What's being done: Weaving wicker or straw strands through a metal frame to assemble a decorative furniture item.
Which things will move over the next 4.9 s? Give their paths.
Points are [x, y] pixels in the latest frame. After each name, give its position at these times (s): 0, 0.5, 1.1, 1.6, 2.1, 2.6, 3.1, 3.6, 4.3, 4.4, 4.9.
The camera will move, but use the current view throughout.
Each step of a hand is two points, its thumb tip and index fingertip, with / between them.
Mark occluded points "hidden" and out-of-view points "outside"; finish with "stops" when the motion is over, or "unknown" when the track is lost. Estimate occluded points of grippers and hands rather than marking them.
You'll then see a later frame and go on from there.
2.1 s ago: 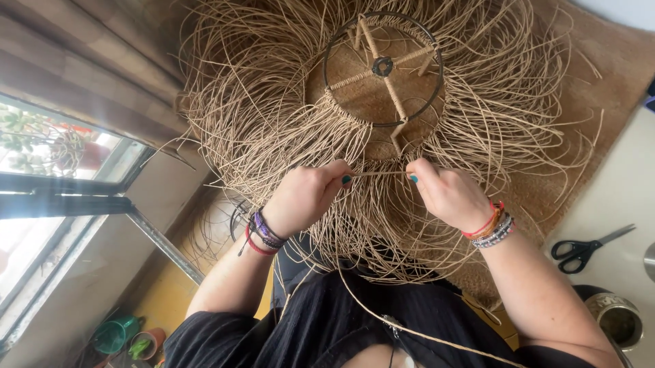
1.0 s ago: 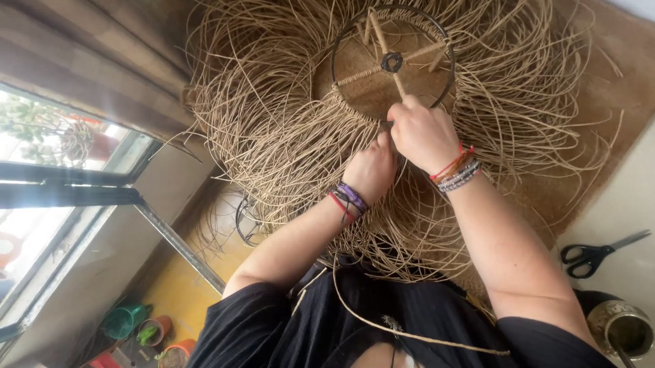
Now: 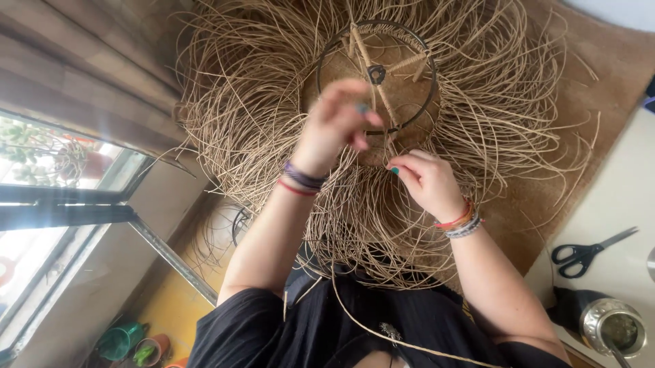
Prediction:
tan wicker strand: [389, 153] [384, 144] [378, 164] [369, 129] [372, 153] hidden hidden hidden hidden hidden hidden
tan wicker strand: hidden hidden hidden hidden hidden hidden [473, 188] [504, 100] [428, 194] [411, 183] [420, 186]
left hand: [360, 108]/[365, 85] [349, 177]/[366, 151] [381, 169]/[389, 153] [348, 76]/[354, 100] [362, 117]/[381, 115] [284, 189]/[318, 192] [342, 205]/[355, 203] [455, 201]/[476, 193] [427, 206]/[437, 219] [432, 203]/[432, 218] [443, 200]/[445, 214]
right hand: [394, 166]/[389, 164] [388, 164]/[379, 167] [379, 164]/[376, 167] [380, 159]/[385, 165] [378, 178]/[372, 185] [407, 196]/[396, 183] [471, 143]/[476, 138] [523, 123]/[495, 125] [436, 185]/[425, 180] [427, 192]/[423, 188] [434, 191]/[434, 188]

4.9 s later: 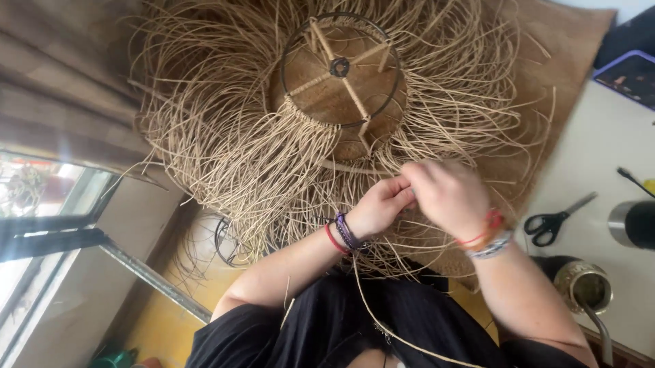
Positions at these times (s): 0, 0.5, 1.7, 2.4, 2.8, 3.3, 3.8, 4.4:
tan wicker strand: [394, 174] [426, 185] [433, 165] [355, 173] [355, 186] [322, 172] [361, 165] [352, 173]
left hand: [417, 185]/[421, 199] [414, 195]/[420, 201] [396, 190]/[408, 195] [285, 164]/[294, 126] [297, 169]/[332, 151] [195, 143]/[219, 142] [372, 217]/[358, 168] [316, 189]/[318, 189]
right hand: [408, 177]/[408, 175] [442, 172]/[434, 164] [483, 142]/[476, 133] [386, 192]/[371, 192] [390, 194]/[378, 198] [442, 182]/[427, 181] [376, 193]/[374, 196] [395, 170]/[385, 169]

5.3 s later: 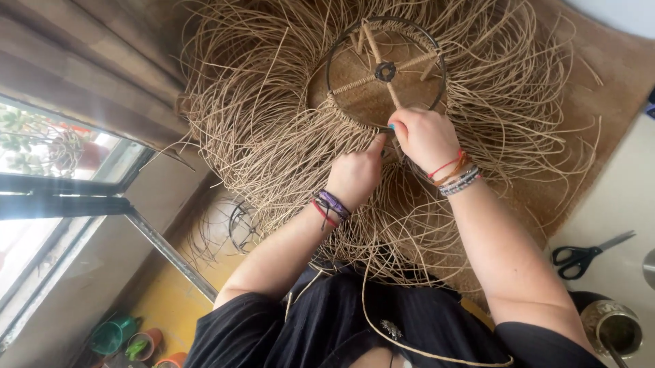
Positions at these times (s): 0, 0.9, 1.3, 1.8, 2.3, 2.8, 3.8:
tan wicker strand: [387, 131] [403, 149] [406, 146] [396, 150] [389, 149] [391, 166] [386, 140]
left hand: [375, 159]/[383, 137] [402, 176]/[403, 176] [406, 127]/[406, 129] [266, 82]/[256, 47] [319, 142]/[330, 135] [395, 168]/[407, 145] [366, 83]/[375, 104]
right hand: [396, 121]/[393, 123] [418, 173]/[402, 166] [416, 153]/[413, 142] [404, 161]/[392, 164] [398, 160]/[388, 158] [395, 158]/[385, 160] [398, 169]/[395, 168]

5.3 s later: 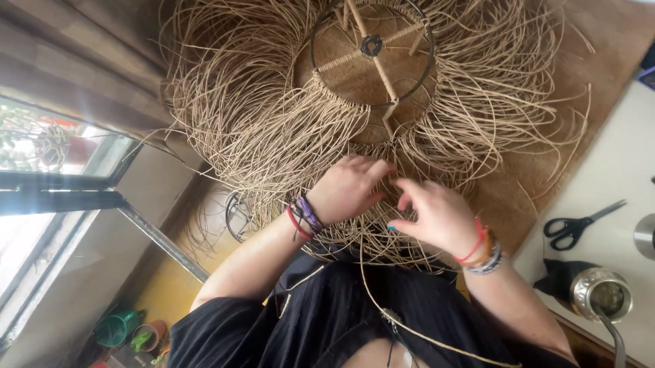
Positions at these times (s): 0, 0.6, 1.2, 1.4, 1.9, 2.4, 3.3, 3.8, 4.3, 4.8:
tan wicker strand: [392, 182] [453, 155] [478, 123] [538, 145] [437, 161] [441, 145] [411, 156] [398, 164] [409, 163] [405, 155]
left hand: [386, 193]/[387, 174] [371, 171]/[369, 180] [352, 156]/[356, 172] [390, 175]/[373, 129] [426, 197]/[430, 214] [378, 157]/[386, 173] [424, 171]/[423, 179] [409, 178]/[407, 186] [398, 178]/[399, 183] [375, 159]/[372, 151]
right hand: [394, 222]/[395, 185] [572, 166]/[563, 136] outside [483, 158]/[476, 154] [474, 139]/[442, 105] [610, 122]/[594, 118] [422, 162]/[417, 158] [410, 167]/[411, 165] [422, 157]/[426, 154] [441, 149]/[434, 154]

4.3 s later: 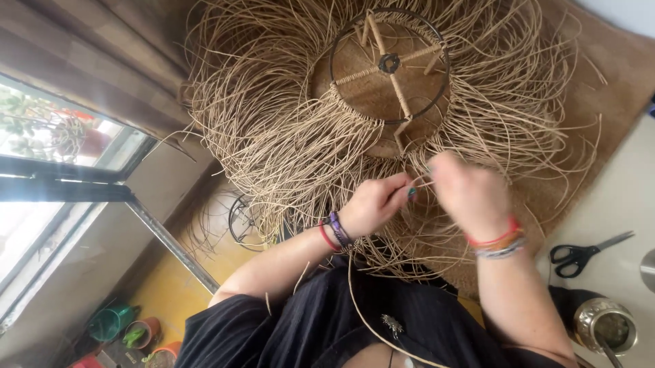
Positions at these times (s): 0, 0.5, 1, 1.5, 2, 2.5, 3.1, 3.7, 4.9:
tan wicker strand: [422, 178] [419, 170] [414, 178] [413, 174] [404, 158] [409, 173] [396, 176] [410, 174] [403, 155]
left hand: [410, 191]/[410, 196] [389, 172]/[387, 164] [402, 164]/[403, 146] [381, 139]/[388, 139] [377, 133]/[380, 135] [396, 139]/[400, 139] [301, 124]/[306, 131] [377, 179]/[379, 177] [321, 146]/[335, 147]
right hand: [434, 172]/[439, 170] [455, 166]/[448, 171] [430, 184]/[423, 196] [424, 184]/[419, 193] [416, 197]/[418, 144] [396, 172]/[403, 159] [467, 188]/[454, 188] [471, 168]/[471, 128] [485, 167]/[474, 180]

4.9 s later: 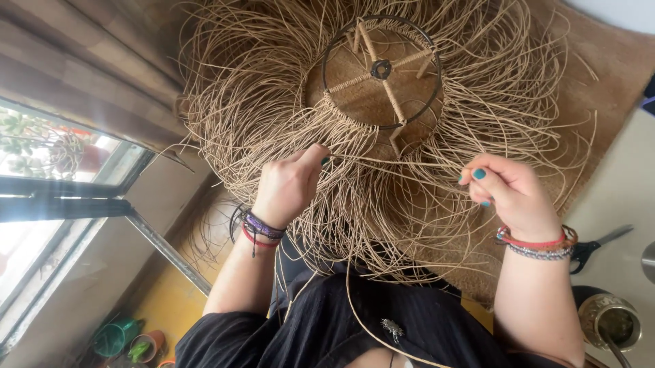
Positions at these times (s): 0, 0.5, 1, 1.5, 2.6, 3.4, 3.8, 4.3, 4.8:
tan wicker strand: [394, 162] [394, 170] [390, 167] [384, 172] [361, 123] [381, 127] [383, 132] [397, 137] [404, 140]
left hand: [313, 157]/[326, 157] [325, 158]/[332, 160] [321, 164]/[324, 171] [316, 172]/[319, 177] [378, 177]/[373, 174] [392, 177]/[378, 133] [395, 168]/[378, 138] [401, 170]/[403, 170] [401, 124]/[402, 121]
right hand: [475, 170]/[465, 183] [461, 183]/[457, 180] [455, 174]/[453, 175] [448, 182]/[447, 181] [417, 138]/[400, 134] [389, 117]/[385, 119] [388, 120]/[380, 122] [416, 160]/[399, 154] [416, 149]/[412, 142]

